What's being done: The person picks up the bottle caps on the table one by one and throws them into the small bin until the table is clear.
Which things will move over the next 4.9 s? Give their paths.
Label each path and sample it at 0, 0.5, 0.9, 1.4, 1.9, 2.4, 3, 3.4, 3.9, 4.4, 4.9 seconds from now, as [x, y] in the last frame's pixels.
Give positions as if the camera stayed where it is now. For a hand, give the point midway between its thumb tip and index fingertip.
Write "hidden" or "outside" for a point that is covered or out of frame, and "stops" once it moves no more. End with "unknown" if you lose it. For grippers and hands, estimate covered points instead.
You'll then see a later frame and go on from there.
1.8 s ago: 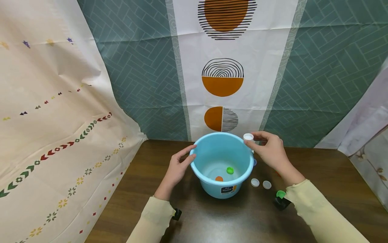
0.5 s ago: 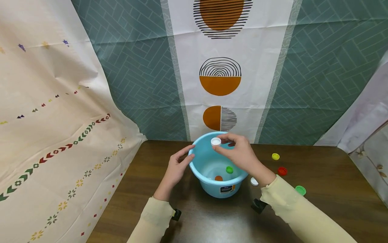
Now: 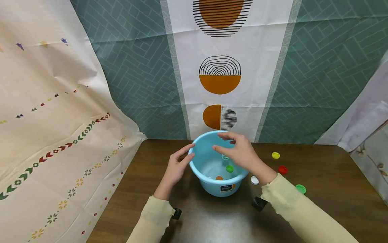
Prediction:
white bottle cap: [225, 157] [228, 165] stops
right hand: [214, 142] [235, 129] [267, 125] [278, 138] [277, 150] [273, 155] [272, 157] [273, 159] [276, 160] [277, 156] [278, 152]

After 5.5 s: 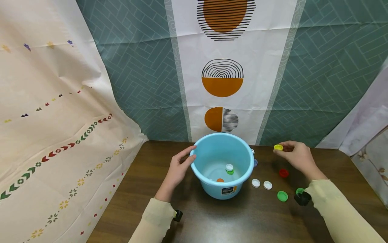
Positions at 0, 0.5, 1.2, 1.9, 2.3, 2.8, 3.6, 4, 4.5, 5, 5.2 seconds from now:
yellow bottle cap: [278, 147] [269, 141] [253, 137] [230, 141] [221, 145] [218, 146] [208, 173] stops
right hand: [276, 149] [267, 142] [250, 138] [227, 143] [218, 147] [215, 149] [225, 143] [249, 138] [280, 143] [301, 161] [302, 168]

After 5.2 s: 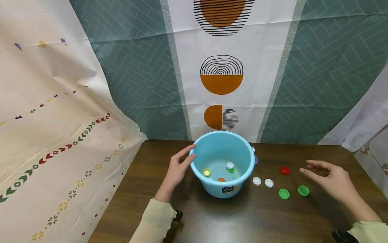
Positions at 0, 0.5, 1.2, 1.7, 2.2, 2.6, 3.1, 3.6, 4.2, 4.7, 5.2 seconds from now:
green bottle cap: [303, 190] [303, 190] [303, 190] [304, 191] [304, 190] [302, 183] [302, 169] [294, 158] [277, 147] [265, 142] [253, 139]
right hand: [304, 166] [303, 178] [300, 192] [300, 193] [300, 192] [299, 185] [299, 170] [292, 159] [274, 149] [262, 144] [250, 140]

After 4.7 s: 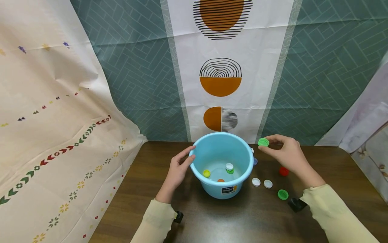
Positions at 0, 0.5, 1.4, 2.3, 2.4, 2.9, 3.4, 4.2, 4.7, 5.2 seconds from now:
green bottle cap: [263, 142] [251, 139] [229, 142] [218, 146] [218, 146] [222, 173] stops
right hand: [261, 144] [249, 140] [227, 143] [215, 148] [215, 148] [215, 148] [218, 146] [256, 138] [277, 142] [285, 152]

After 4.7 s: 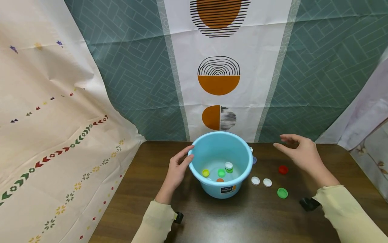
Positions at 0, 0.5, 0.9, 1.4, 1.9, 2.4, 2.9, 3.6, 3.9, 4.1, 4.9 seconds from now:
red bottle cap: [283, 169] [283, 169] [283, 169] [283, 169] [283, 170] [283, 170] [284, 169] [285, 163] [284, 161] [283, 159] [273, 151]
right hand: [276, 141] [284, 151] [287, 160] [284, 167] [281, 171] [281, 172] [282, 171] [283, 164] [282, 161] [281, 160] [271, 152]

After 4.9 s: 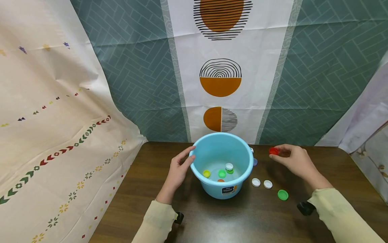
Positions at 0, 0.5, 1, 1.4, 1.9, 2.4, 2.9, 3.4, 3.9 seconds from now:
red bottle cap: [274, 151] [264, 146] [255, 140] [247, 138] [234, 139] [224, 143] [219, 146] [216, 146] [215, 157]
right hand: [272, 153] [261, 147] [253, 142] [245, 139] [231, 141] [221, 146] [216, 148] [213, 148] [211, 147]

